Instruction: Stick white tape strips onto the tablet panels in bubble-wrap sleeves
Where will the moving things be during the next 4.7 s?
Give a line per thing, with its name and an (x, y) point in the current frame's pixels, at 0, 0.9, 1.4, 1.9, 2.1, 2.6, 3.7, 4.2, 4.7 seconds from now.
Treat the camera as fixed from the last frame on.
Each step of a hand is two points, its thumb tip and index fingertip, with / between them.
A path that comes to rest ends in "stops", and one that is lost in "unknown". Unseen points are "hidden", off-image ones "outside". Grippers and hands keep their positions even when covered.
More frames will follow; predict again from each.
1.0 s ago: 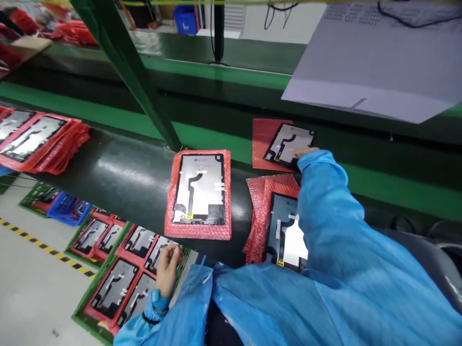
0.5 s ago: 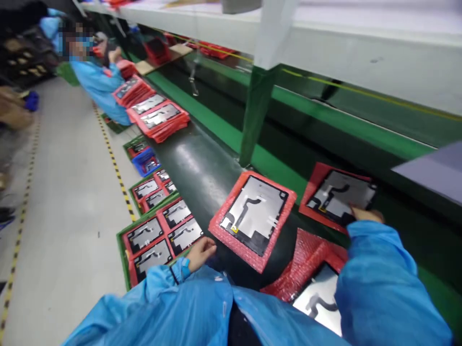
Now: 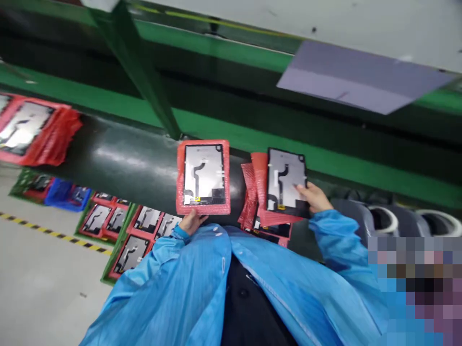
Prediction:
stack of tablet panels in red bubble wrap: (204, 177) (212, 158) (249, 107) (245, 149) stops
tablet panel on red bubble-wrap sleeve: (286, 183) (267, 198) (267, 198) (267, 198) (274, 195) (280, 203) stops
left hand: (197, 203)/(201, 199) (188, 182)/(198, 181) (216, 105)/(230, 112) (241, 177)/(235, 172) (264, 192)/(256, 181) (260, 187)/(258, 180) (274, 206)/(278, 193) (273, 205)/(280, 194) (276, 205)/(281, 190)
right hand: (290, 178)/(295, 185) (211, 129)/(218, 143) unknown

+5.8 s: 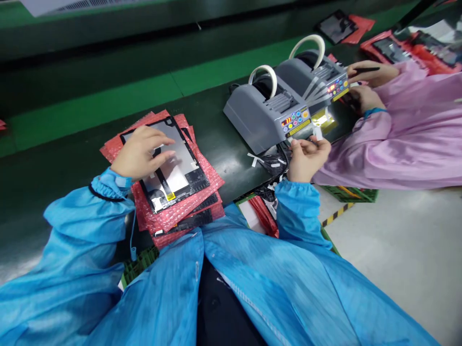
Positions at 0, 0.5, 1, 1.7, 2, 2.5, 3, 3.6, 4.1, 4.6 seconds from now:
white tape strip: (292, 140) (193, 155) (190, 150) (193, 155) (193, 155) (185, 156) stops
white tape strip: (318, 134) (202, 126) (199, 124) (198, 131) (198, 133) (184, 141) (186, 147) (189, 150) (182, 151) (182, 151)
left hand: (176, 153)/(176, 148) (196, 152)/(189, 159) (187, 149)/(183, 157) (186, 154)/(185, 160) (187, 156)/(185, 160) (180, 138)/(176, 144) (180, 147)/(180, 152) (182, 152)/(180, 156) (156, 147)/(148, 150) (131, 172)/(129, 180)
right hand: (293, 137)/(310, 142) (190, 152)/(206, 134) (187, 149)/(198, 133) (190, 153)/(194, 136) (191, 155)/(194, 138) (184, 141)/(190, 146) (184, 145)/(191, 147) (190, 151)/(196, 148) (190, 147)/(198, 146) (186, 158)/(194, 151)

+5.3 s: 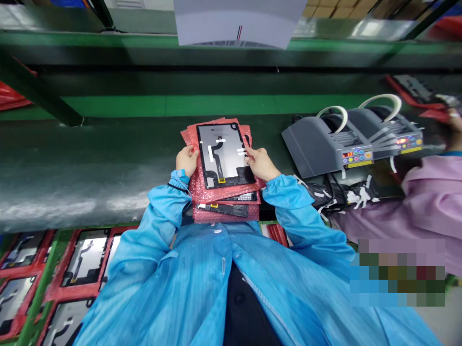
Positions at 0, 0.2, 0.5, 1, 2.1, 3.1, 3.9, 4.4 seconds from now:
tablet panel on red bubble-wrap sleeve: (225, 155) (223, 154) (221, 155) (137, 159) (137, 154) stops
white tape strip: hidden hidden hidden hidden (348, 172) (260, 156) (251, 167) (249, 167)
white tape strip: hidden hidden hidden hidden (376, 168) (274, 145) (261, 154) (262, 154)
left hand: (195, 152)/(194, 148) (195, 151)/(194, 148) (188, 152)/(186, 139) (109, 155)/(107, 142) (229, 153)/(221, 152) (253, 155)/(248, 160) (244, 165)/(241, 169) (245, 154)/(243, 156)
right hand: (245, 158)/(243, 148) (243, 157)/(245, 145) (234, 156)/(237, 152) (158, 162)/(153, 159) (360, 167)/(360, 178) (261, 156)/(276, 150) (250, 169)/(264, 157) (262, 157)/(266, 158)

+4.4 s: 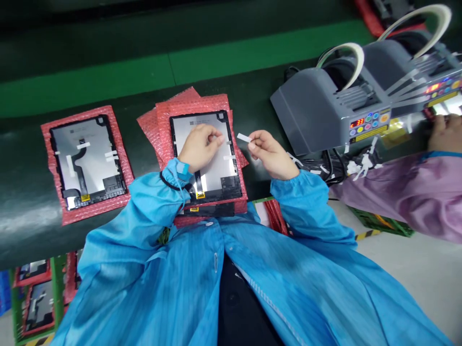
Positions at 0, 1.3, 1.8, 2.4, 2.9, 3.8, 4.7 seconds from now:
tablet panel on red bubble-wrap sleeve: (206, 158) (206, 158) (204, 159) (163, 158) (98, 163) (85, 165) (85, 165)
tablet panel on red bubble-wrap sleeve: hidden hidden hidden (205, 123) (205, 123) (200, 150) (199, 148)
white tape strip: (244, 137) (230, 151) (110, 155) stops
white tape strip: hidden hidden hidden hidden hidden (351, 151) (193, 131)
left hand: (222, 140)/(221, 142) (222, 150)/(220, 151) (167, 149)/(164, 153) (120, 159)/(126, 162) (53, 170)/(58, 172) (176, 170)/(171, 180) (198, 155)/(202, 139)
right hand: (242, 146)/(249, 141) (225, 150)/(238, 153) (231, 148)/(238, 152) (178, 132)/(189, 135) unknown

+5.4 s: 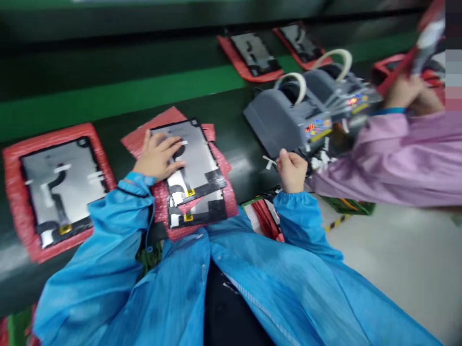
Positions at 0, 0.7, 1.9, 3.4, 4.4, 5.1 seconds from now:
white tape strip: hidden (312, 146) (222, 152) (211, 156) stops
white tape strip: hidden (345, 144) (234, 130) (214, 145) (211, 151) (91, 173)
left hand: (189, 162)/(186, 146) (210, 152)/(202, 144) (219, 150)/(213, 156) (207, 143)/(203, 148) (204, 151)/(202, 153) (162, 159)/(164, 166)

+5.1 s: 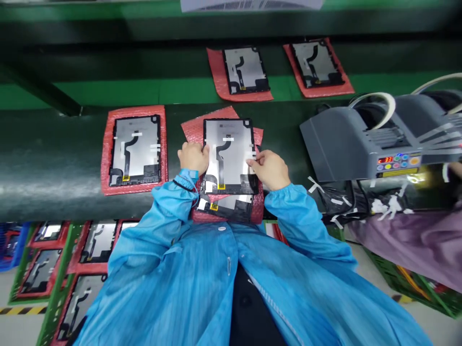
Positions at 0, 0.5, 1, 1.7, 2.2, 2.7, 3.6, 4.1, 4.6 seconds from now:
tablet panel on red bubble-wrap sleeve: (230, 156) (223, 147) (223, 144) (136, 150) (130, 147) stops
tablet panel on red bubble-wrap sleeve: (244, 71) (244, 71) (244, 71) (244, 71) (191, 70) (197, 59) (230, 163) (228, 159) (228, 159)
tablet panel on red bubble-wrap sleeve: (317, 65) (317, 65) (317, 65) (317, 65) (317, 65) (317, 65) (317, 65) (269, 54) (232, 46)
left hand: (206, 147)/(205, 155) (200, 144)/(190, 154) (196, 144)/(198, 143) (110, 142)/(115, 137) (98, 143)/(94, 137) (152, 109)/(150, 106) unknown
right hand: (248, 162)/(254, 163) (247, 138)/(250, 142) (236, 117)/(242, 118) (158, 136)/(158, 135) (212, 77)/(218, 74) (217, 60)/(219, 63) (245, 170)/(252, 154) unknown

